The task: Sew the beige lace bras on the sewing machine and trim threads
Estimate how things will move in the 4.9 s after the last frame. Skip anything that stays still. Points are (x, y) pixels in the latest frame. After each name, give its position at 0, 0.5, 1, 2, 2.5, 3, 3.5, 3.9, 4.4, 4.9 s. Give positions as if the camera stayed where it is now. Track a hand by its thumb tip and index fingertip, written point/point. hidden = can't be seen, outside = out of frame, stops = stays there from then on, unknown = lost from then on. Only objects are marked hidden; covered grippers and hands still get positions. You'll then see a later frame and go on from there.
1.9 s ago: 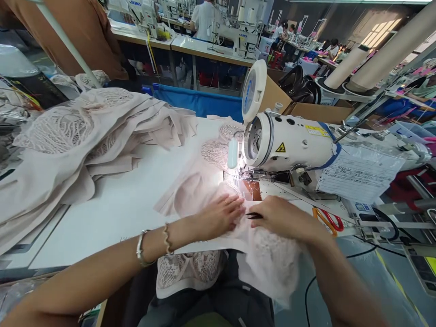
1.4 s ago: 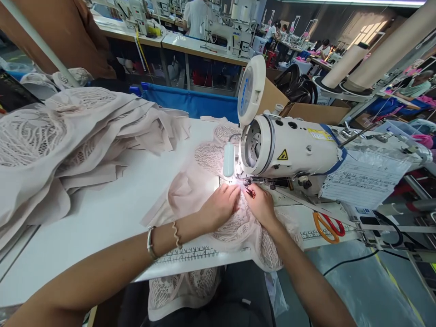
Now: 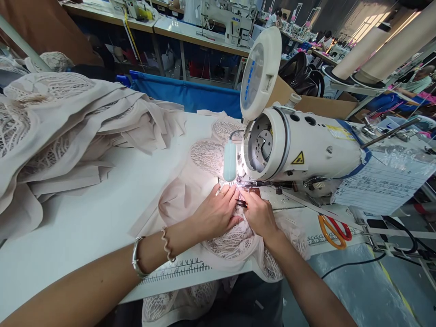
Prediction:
beige lace bra: (247, 242) (247, 241) (245, 243) (246, 243) (247, 243) (247, 242) (247, 239) (243, 229) (239, 240) (241, 228)
small thread snips: (242, 203) (247, 198) (243, 202) (242, 203) (242, 203) (241, 202) (245, 202) (241, 197) (254, 231) (252, 214)
left hand: (242, 216)/(239, 192) (243, 217)/(238, 195) (242, 217)/(237, 204) (241, 217)/(235, 204) (241, 214)/(240, 192) (241, 212)/(239, 191) (231, 215)/(239, 204) (226, 197)/(234, 200) (238, 219)/(235, 215) (241, 215)/(239, 211)
right hand: (247, 199)/(237, 188) (245, 196)/(246, 194) (245, 195)/(240, 196) (243, 199)/(238, 190) (248, 200)/(238, 188) (248, 199)/(239, 190) (252, 202)/(238, 191) (248, 195)/(238, 194) (251, 223)/(254, 232) (259, 213)/(242, 195)

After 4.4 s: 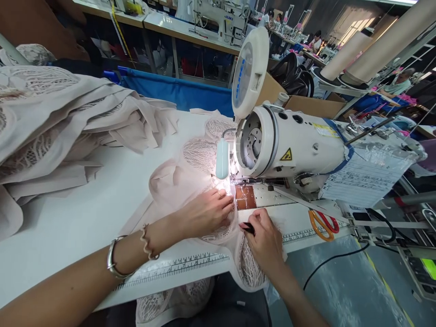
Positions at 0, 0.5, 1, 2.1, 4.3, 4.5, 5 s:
beige lace bra: (233, 236) (234, 225) (234, 214) (238, 214) (237, 197) stops
beige lace bra: (204, 146) (204, 146) (204, 146) (204, 146) (127, 129) (123, 130) (153, 217)
small thread snips: (248, 228) (246, 211) (244, 205) (256, 220) (188, 190) (193, 160) (214, 202)
left hand: (232, 217)/(229, 212) (234, 212)/(233, 209) (234, 215)/(232, 202) (236, 216)/(231, 200) (39, 62)/(117, 79) (47, 69)/(120, 81) unknown
right hand: (244, 220)/(248, 229) (253, 210)/(235, 193) (250, 198)/(235, 191) (262, 210)/(241, 204) (188, 176)/(186, 200) (198, 151)/(191, 161) (198, 189)/(188, 212)

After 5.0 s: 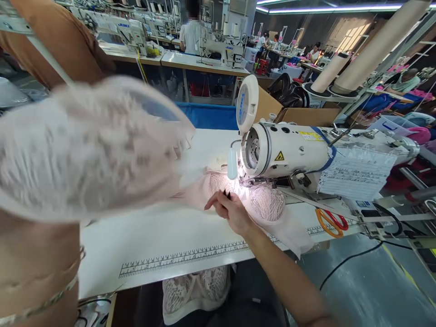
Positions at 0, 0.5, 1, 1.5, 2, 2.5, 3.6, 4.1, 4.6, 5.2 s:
beige lace bra: (184, 209) (203, 267) outside outside outside outside outside (245, 303) (245, 296) (248, 309)
small thread snips: (228, 196) (238, 259) (262, 310) (272, 277) (277, 272) (268, 304) (298, 321) (304, 297) (298, 285) (277, 305)
right hand: (215, 186)/(207, 205) (231, 265)/(228, 266) (251, 323)/(254, 315) (262, 279)/(274, 290) (274, 280)/(278, 294) outside/(258, 317) (276, 322)/outside (280, 286)/(291, 301) (279, 276)/(281, 285) (255, 309)/(258, 306)

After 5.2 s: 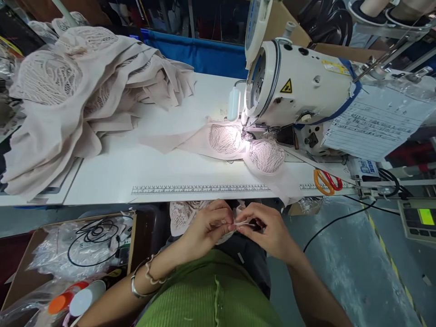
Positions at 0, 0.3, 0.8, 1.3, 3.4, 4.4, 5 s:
beige lace bra: (230, 223) (234, 221) (235, 224) (235, 223) (201, 225) (204, 217) (204, 217)
small thread snips: (255, 225) (259, 224) (263, 219) (263, 218) (240, 216) (267, 145) (259, 149)
left hand: (235, 224)/(232, 233) (232, 219)/(230, 229) (235, 222)/(222, 226) (242, 217)/(236, 226) unknown
right hand: (237, 226)/(240, 224) (243, 225)/(248, 222) (247, 216)/(254, 220) (248, 212)/(249, 215) (230, 217)/(235, 223) (263, 144)/(263, 142) (261, 146)/(253, 142)

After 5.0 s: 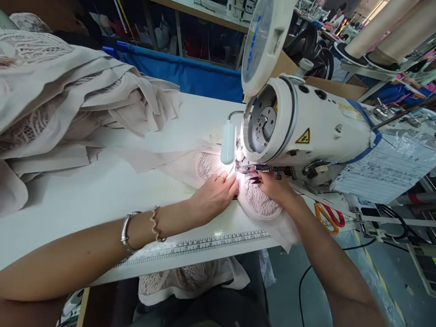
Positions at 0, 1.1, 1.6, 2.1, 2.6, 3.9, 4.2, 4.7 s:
beige lace bra: (238, 183) (236, 180) (233, 180) (228, 177) (227, 176) (221, 169) (218, 167) (216, 162)
small thread snips: (255, 180) (250, 182) (250, 190) (246, 191) (255, 194) (249, 197) stops
left hand: (225, 188)/(233, 184) (232, 187)/(228, 189) (224, 186)/(235, 179) (221, 172)/(228, 177) (233, 188)/(231, 195) (225, 179)/(230, 184) (229, 184)/(229, 178) (228, 183)/(236, 181)
right hand: (257, 177)/(247, 171) (250, 182)/(247, 184) (256, 184)/(238, 176) (251, 185)/(238, 176) (255, 186)/(245, 191) (250, 183)/(236, 186) stops

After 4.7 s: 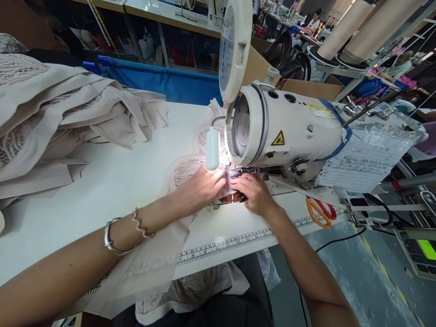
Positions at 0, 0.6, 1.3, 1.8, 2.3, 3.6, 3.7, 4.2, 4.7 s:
beige lace bra: (204, 168) (201, 163) (190, 146) (157, 142) stops
beige lace bra: (16, 84) (16, 84) (16, 84) (16, 84) (16, 84) outside outside outside (189, 217)
small thread snips: (242, 198) (247, 200) (245, 196) (247, 209) (246, 221) (242, 216) (242, 216) (243, 214) (236, 298)
left hand: (220, 188)/(227, 185) (219, 191)/(232, 188) (214, 176)/(223, 180) (170, 162)/(163, 141) unknown
right hand: (242, 187)/(229, 189) (242, 188)/(235, 196) (250, 189)/(234, 191) (253, 202)/(235, 204) (252, 220)/(233, 215) (245, 214)/(231, 210) (245, 214)/(231, 210) (243, 212)/(231, 208) (199, 308)/outside

